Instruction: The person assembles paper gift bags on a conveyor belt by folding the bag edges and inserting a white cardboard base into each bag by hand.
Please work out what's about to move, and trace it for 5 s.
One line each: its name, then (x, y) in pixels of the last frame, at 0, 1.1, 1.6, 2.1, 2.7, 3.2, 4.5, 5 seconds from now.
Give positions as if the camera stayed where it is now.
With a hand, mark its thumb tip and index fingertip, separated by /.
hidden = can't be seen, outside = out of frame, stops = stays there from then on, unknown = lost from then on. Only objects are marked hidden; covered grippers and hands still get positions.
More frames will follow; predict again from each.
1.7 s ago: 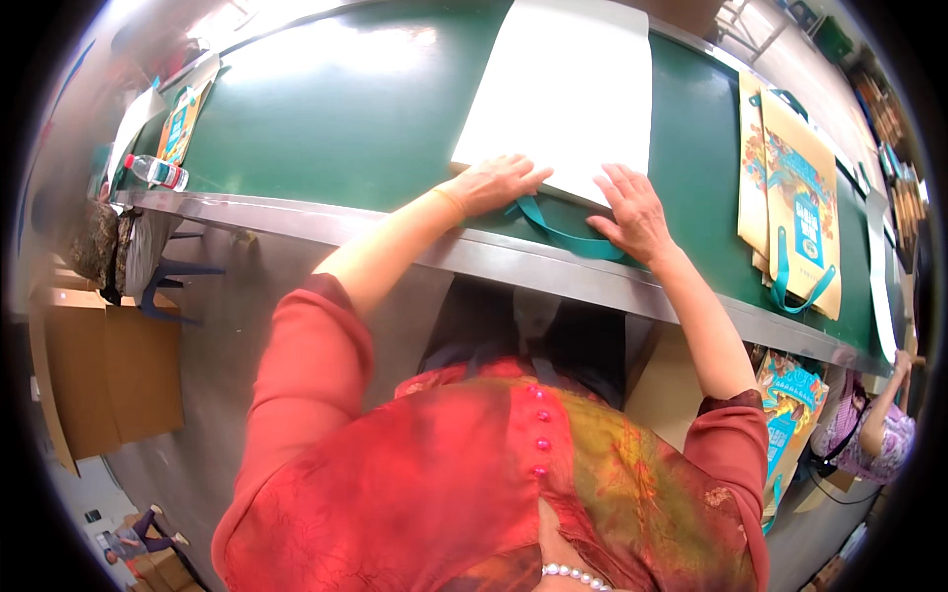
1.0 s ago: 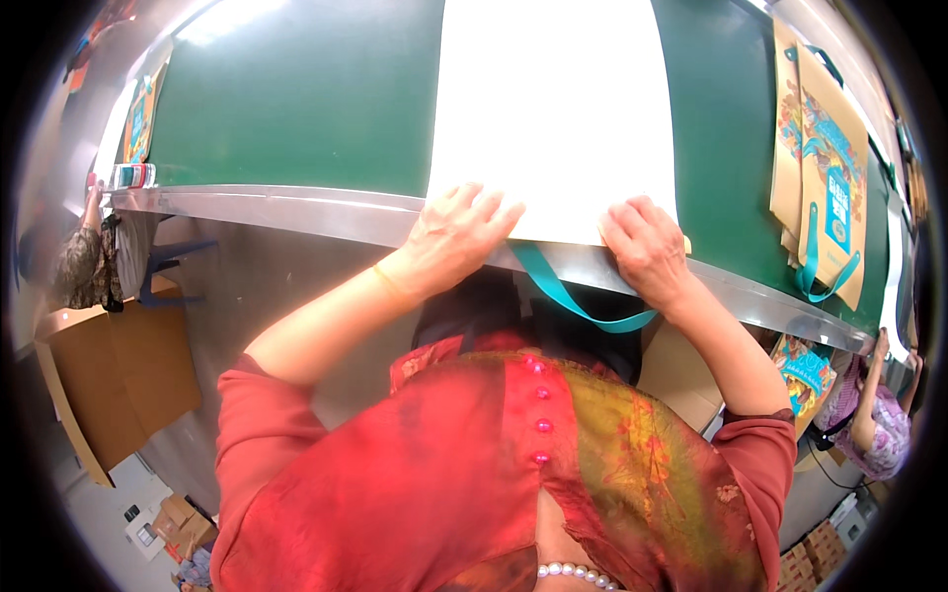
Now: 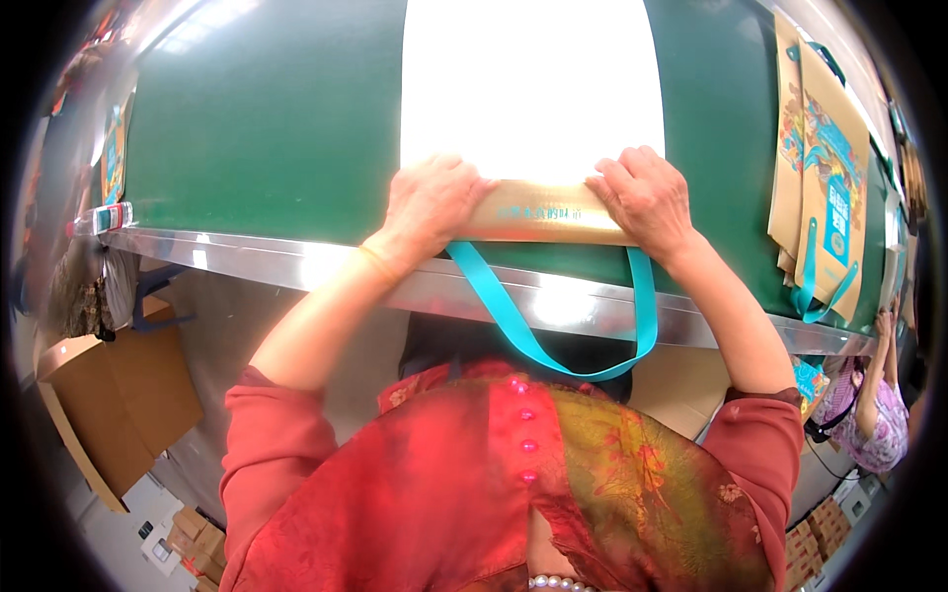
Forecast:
gold and teal paper gift bag with white inside and teal handles: (533, 96) (531, 23) (581, 22) (511, 46) (432, 111) (489, 178) (539, 48) (541, 38)
left hand: (487, 184)/(468, 179) (509, 233)/(533, 156) (346, 113)/(365, 94) (202, 140)/(212, 97) (340, 285)/(336, 251) (326, 302)/(322, 278) (444, 110)/(418, 114) (459, 116)/(432, 71)
right hand: (596, 183)/(614, 185) (632, 35)/(642, 42) (585, 77)/(569, 69) (705, 113)/(682, 99) (583, 142)/(580, 89) (594, 240)/(582, 211) (639, 89)/(667, 101) (566, 137)/(590, 81)

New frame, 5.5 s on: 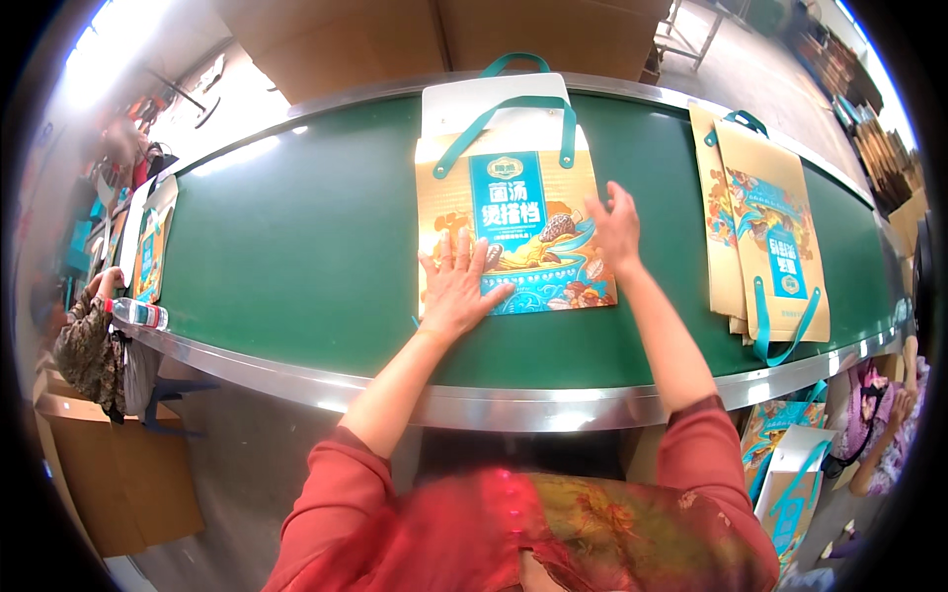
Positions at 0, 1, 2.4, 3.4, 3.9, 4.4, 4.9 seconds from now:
gold and teal paper gift bag with white inside and teal handles: (508, 204) (548, 125) (512, 236) (505, 242) (510, 208) (518, 212) (504, 214)
left hand: (509, 288)/(480, 241) (458, 288)/(477, 254) (470, 356)/(470, 327) (480, 331)/(459, 330) (503, 328)/(490, 318) (472, 322)/(457, 311) (446, 317)/(439, 317)
right hand: (580, 203)/(599, 187) (619, 218)/(620, 195) (616, 328)/(616, 310) (559, 330)/(575, 327) (543, 329)/(549, 329) (515, 325)/(518, 311) (535, 329)/(532, 316)

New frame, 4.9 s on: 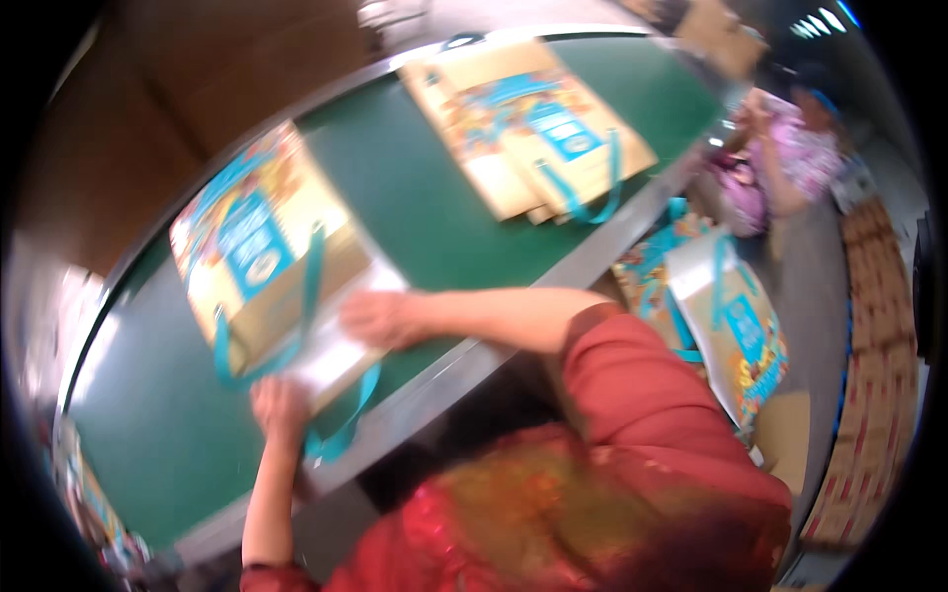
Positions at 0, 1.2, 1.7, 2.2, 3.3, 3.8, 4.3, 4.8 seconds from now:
gold and teal paper gift bag with white inside and teal handles: (279, 269) (278, 278) (275, 284) (282, 320) (291, 309) (285, 306) (282, 302) (287, 298)
left hand: (297, 385)/(291, 389) (325, 392)/(322, 385) (323, 395)/(326, 384) (336, 436)/(318, 408) (292, 404)/(273, 386) (316, 400)/(321, 377) (330, 375)/(321, 363) (322, 402)/(320, 374)
right hand: (367, 344)/(357, 335) (400, 341)/(392, 338) (406, 344)/(388, 333) (406, 351)/(395, 352) (382, 333)/(360, 319) (368, 349)/(354, 349) (354, 373)/(341, 365) (389, 346)/(364, 337)

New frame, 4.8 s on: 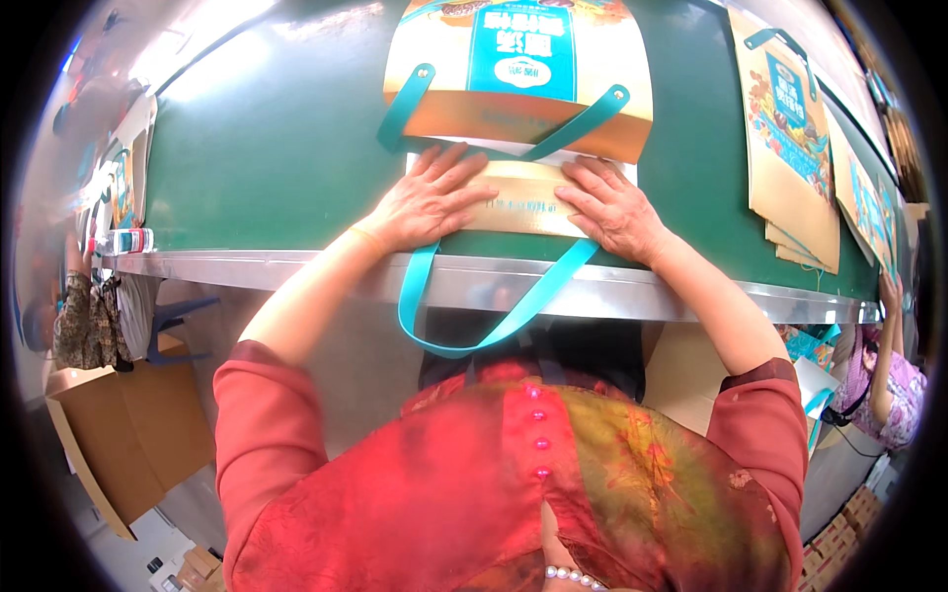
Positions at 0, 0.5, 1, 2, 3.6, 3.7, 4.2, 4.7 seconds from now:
gold and teal paper gift bag with white inside and teal handles: (518, 101) (523, 97) (522, 81) (566, 58) (549, 155) (548, 102) (537, 80) (536, 79)
left hand: (472, 216)/(491, 189) (472, 213)/(486, 168) (475, 237)/(486, 187) (467, 197)/(483, 189) (432, 218)/(442, 205) (430, 199)/(434, 187) (463, 159)/(428, 116) (521, 166)/(488, 116)
right hand: (579, 218)/(566, 191) (611, 182)/(618, 156) (644, 54)/(626, 45) (578, 248)/(590, 197) (655, 244)/(651, 228) (653, 209)/(649, 202) (621, 135)/(658, 107) (577, 168)/(600, 118)

